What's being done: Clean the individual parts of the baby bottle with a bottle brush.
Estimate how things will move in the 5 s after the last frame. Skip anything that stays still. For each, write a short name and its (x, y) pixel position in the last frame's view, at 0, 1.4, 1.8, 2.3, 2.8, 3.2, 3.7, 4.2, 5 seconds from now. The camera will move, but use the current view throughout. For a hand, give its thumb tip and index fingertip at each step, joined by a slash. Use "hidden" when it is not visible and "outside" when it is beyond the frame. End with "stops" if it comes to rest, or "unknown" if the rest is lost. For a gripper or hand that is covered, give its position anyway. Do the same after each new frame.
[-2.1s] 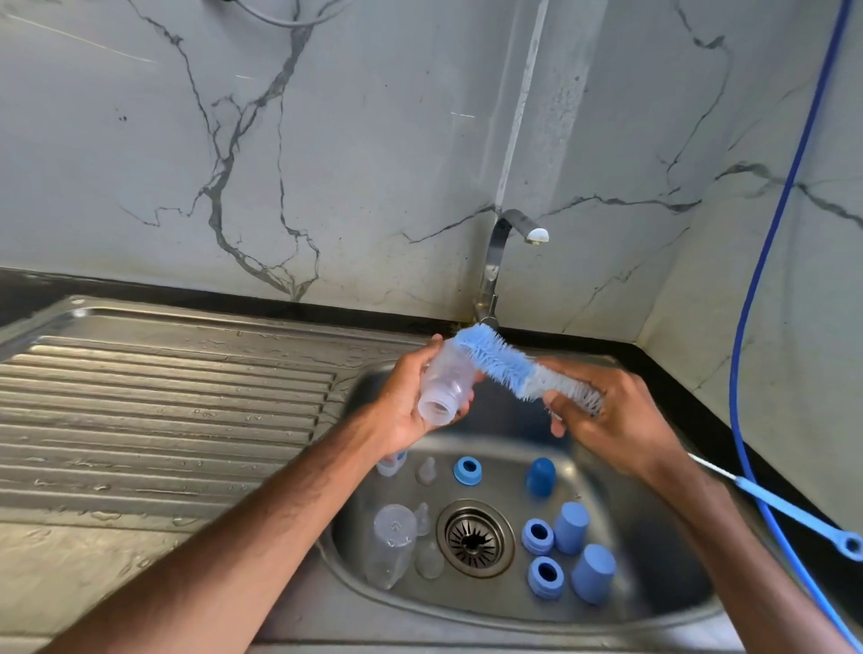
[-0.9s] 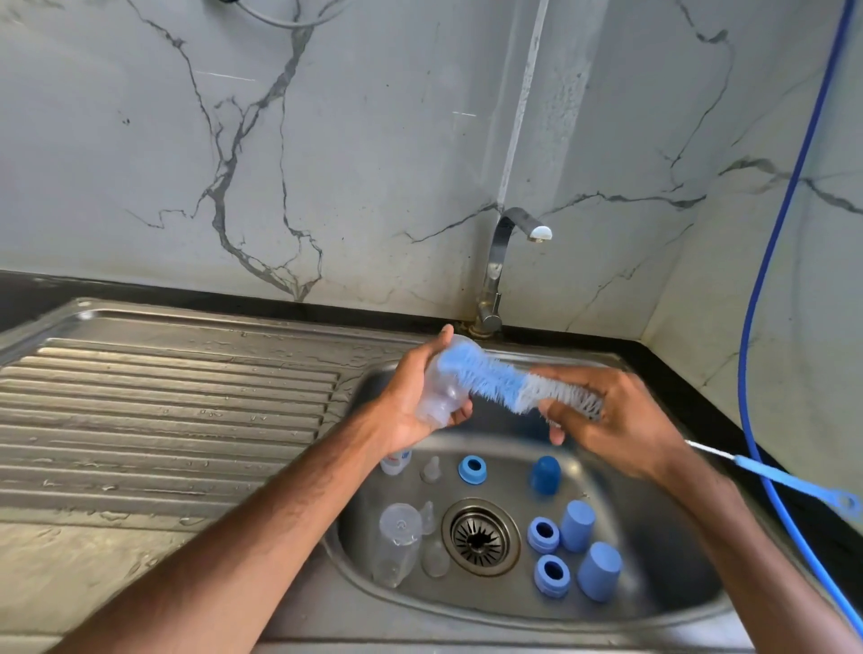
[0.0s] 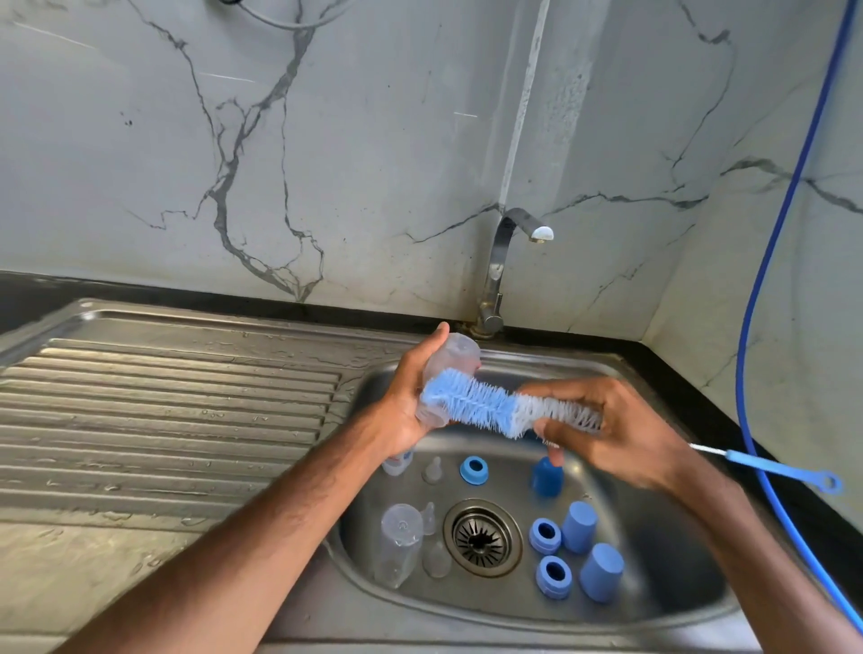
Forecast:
blue and white bottle brush: (516, 413) (533, 384) (521, 392) (515, 386) (518, 385) (528, 371) (501, 394) (503, 403) (496, 415)
clear baby bottle: (449, 376) (474, 391) (466, 396) (464, 399) (469, 402) (460, 388) (422, 410) (398, 451) (399, 466)
left hand: (453, 331)/(477, 373) (503, 421)/(492, 375) (501, 415)/(487, 370) (504, 400)/(487, 371) (493, 393)/(485, 379) (487, 385)/(479, 368) (435, 419)/(430, 382) (399, 463)/(404, 412) (395, 503)/(402, 439)
right hand: (539, 424)/(518, 392) (548, 397)/(535, 368) (539, 401)/(523, 380) (533, 400)/(520, 378) (535, 395)/(525, 376) (544, 387)/(536, 366) (515, 412)/(510, 379) (516, 419)/(508, 393) (510, 428)/(503, 397)

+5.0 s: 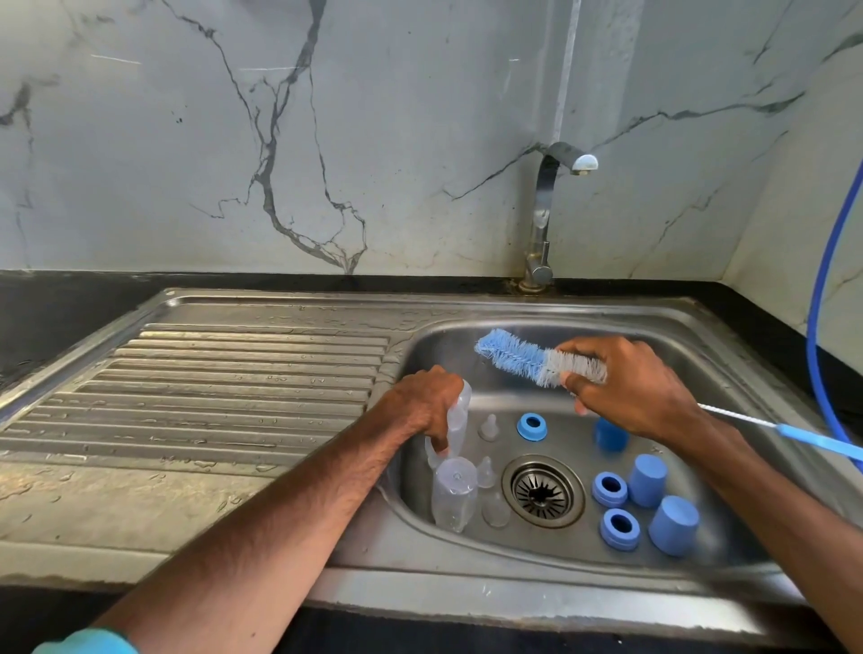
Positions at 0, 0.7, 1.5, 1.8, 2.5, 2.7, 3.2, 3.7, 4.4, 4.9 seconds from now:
blue and white bottle brush: (546, 367) (553, 368) (568, 385) (566, 384) (591, 335) (583, 335) (581, 347) (617, 362) (623, 363) (632, 365)
clear bottle nipple: (485, 473) (485, 473) (485, 473) (494, 464) (506, 334) (491, 325) (500, 323) (531, 324) (545, 339) (549, 350)
left hand: (449, 457)/(453, 397) (450, 440)/(458, 387) (489, 466)/(496, 444) (495, 445)/(503, 434) (500, 330)/(508, 336) (488, 325)/(496, 331) (495, 310)/(497, 328) (523, 328)/(529, 317) (543, 333)/(546, 332) (545, 335)/(552, 352)
right hand: (562, 379)/(554, 348) (571, 378)/(558, 351) (582, 399)/(568, 371) (585, 397)/(570, 370) (607, 351)/(592, 311) (587, 343)/(576, 312) (578, 355)/(559, 318) (606, 348)/(592, 359) (578, 364)/(567, 353) (585, 365)/(573, 357)

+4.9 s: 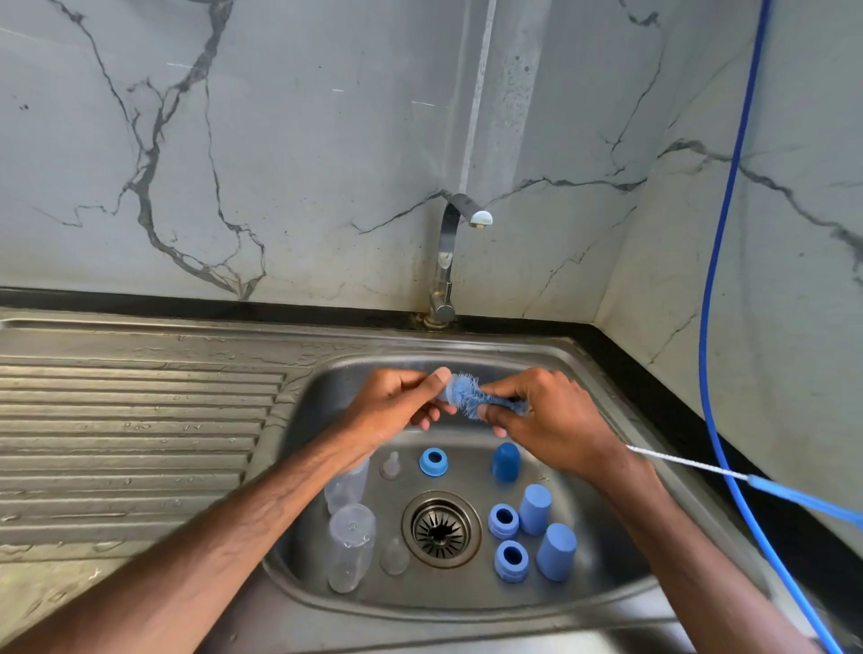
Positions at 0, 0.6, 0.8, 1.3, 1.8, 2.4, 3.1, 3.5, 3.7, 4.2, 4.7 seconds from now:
blue and white bottle brush: (520, 406) (509, 397) (525, 405) (513, 399) (561, 394) (532, 392) (521, 385) (526, 376) (525, 363) (492, 377) (526, 361)
clear bottle nipple: (448, 391) (437, 380) (455, 382) (442, 379) (430, 355) (431, 365) (474, 391) (462, 380) (451, 370) (454, 380) (458, 366)
left hand: (444, 376)/(451, 392) (438, 356)/(443, 400) (453, 374)/(461, 378) (444, 360)/(446, 404) (426, 361)/(428, 345) (437, 367)/(452, 361) (479, 387)/(482, 382) (463, 380)/(468, 370) (450, 374)/(448, 369) (462, 385)/(460, 372) (454, 373)/(456, 366)
right hand: (480, 406)/(469, 398) (492, 397)/(473, 389) (491, 405)/(504, 430) (490, 396)/(485, 395) (534, 352)/(521, 380) (519, 398)/(503, 366) (502, 384)/(502, 357) (504, 377)/(505, 351) (509, 365)/(511, 333) (479, 386)/(488, 367) (511, 367)/(520, 351)

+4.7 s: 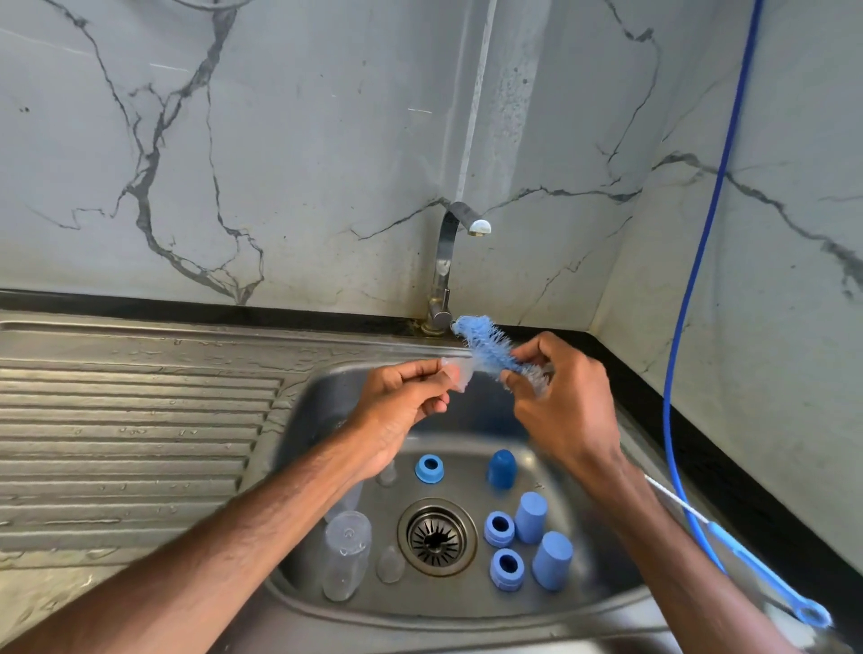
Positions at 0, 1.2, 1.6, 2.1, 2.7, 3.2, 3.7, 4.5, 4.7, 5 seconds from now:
blue and white bottle brush: (523, 369) (513, 411) (496, 392) (500, 385) (509, 391) (512, 407) (487, 420) (470, 430) stops
clear bottle nipple: (456, 373) (468, 387) (437, 380) (448, 385) (454, 392) (448, 410) (433, 451) (390, 509) (386, 514) (385, 517)
left hand: (452, 381)/(454, 374) (456, 409)/(477, 398) (438, 386)/(437, 384) (450, 390)/(456, 388) (448, 396)/(457, 394) (445, 416)/(443, 409) (441, 464)/(439, 449) (394, 483)/(404, 472) (391, 480)/(401, 476) (401, 509)/(413, 478)
right hand: (509, 375)/(517, 360) (494, 400)/(504, 392) (479, 393)/(485, 376) (484, 387)/(493, 373) (495, 394)/(502, 381) (496, 411)/(503, 398) (474, 424)/(476, 404) (465, 437)/(463, 416) stops

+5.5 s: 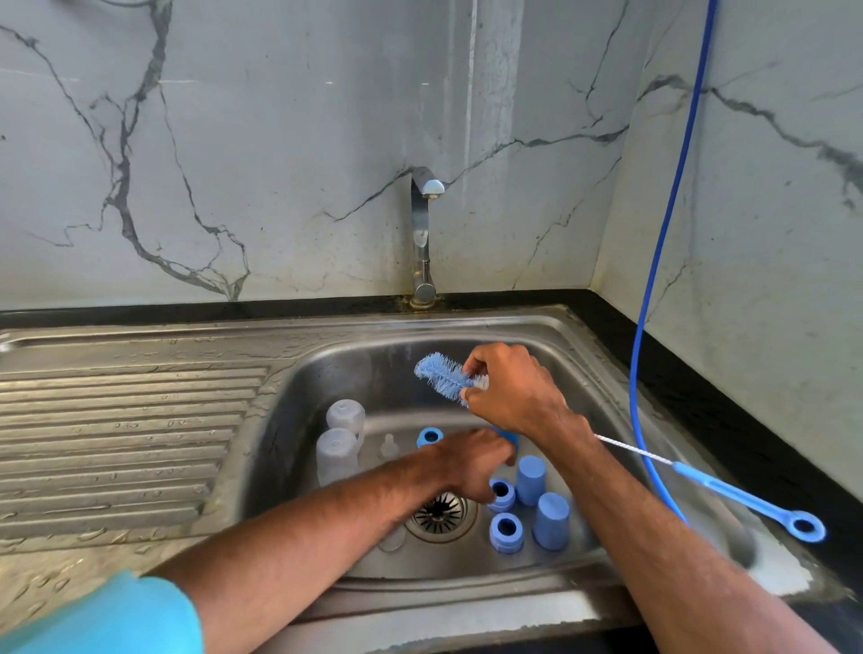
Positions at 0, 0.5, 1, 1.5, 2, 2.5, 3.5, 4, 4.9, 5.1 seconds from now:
blue and white bottle brush: (472, 386) (477, 384) (466, 361) (452, 396) (434, 392) (393, 366) (405, 356) (400, 361) (414, 360) (419, 359)
light blue screw ring: (500, 494) (497, 484) (405, 399) (392, 380) (413, 375) (366, 343) (388, 345) (390, 349) (414, 370) (434, 383)
left hand: (489, 490)/(503, 457) (489, 488)/(498, 463) (408, 393)/(410, 397) (388, 366)/(404, 382) (412, 362)/(426, 369) (357, 327)/(378, 338) (374, 330)/(392, 331) (386, 337)/(399, 343) (418, 353)/(432, 361) (446, 364)/(461, 370)
right hand: (469, 393)/(466, 375) (471, 393)/(468, 373) (450, 362)/(458, 344) (446, 400)/(450, 401) (425, 398)/(433, 409) (424, 384)/(429, 405) (440, 371)/(450, 389) (433, 378)/(442, 395) (441, 379)/(451, 399) (447, 381)/(454, 397)

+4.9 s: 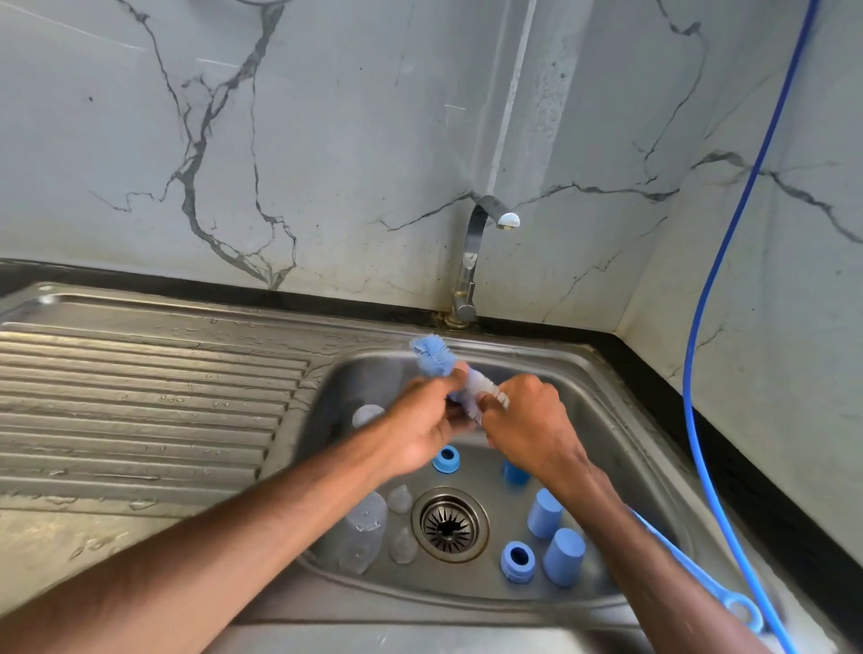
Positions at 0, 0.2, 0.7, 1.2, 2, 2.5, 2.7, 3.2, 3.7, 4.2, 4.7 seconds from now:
blue and white bottle brush: (462, 379) (467, 379) (429, 386) (408, 391) (455, 377) (489, 397) (479, 402) (505, 399) (517, 395) (503, 394) (495, 388)
light blue screw ring: (458, 388) (478, 404) (413, 360) (380, 363) (405, 354) (442, 358) (438, 354) (455, 353) (430, 356) (446, 370) (448, 360)
left hand: (467, 373)/(478, 382) (494, 388)/(507, 396) (397, 335)/(420, 354) (364, 341)/(385, 356) (408, 336)/(417, 348) (446, 344)/(446, 355) (438, 345)/(441, 347) (455, 351)/(460, 349) (452, 371)/(438, 346) (465, 380)/(461, 366) (462, 367)/(461, 366)
right hand: (487, 402)/(493, 422) (492, 405)/(496, 421) (464, 411)/(454, 426) (435, 418)/(446, 439) (466, 389)/(486, 404) (486, 400)/(489, 408) (463, 391)/(482, 426) (487, 390)/(498, 420) (507, 382)/(512, 411) (494, 386)/(496, 406) (487, 382)/(488, 392)

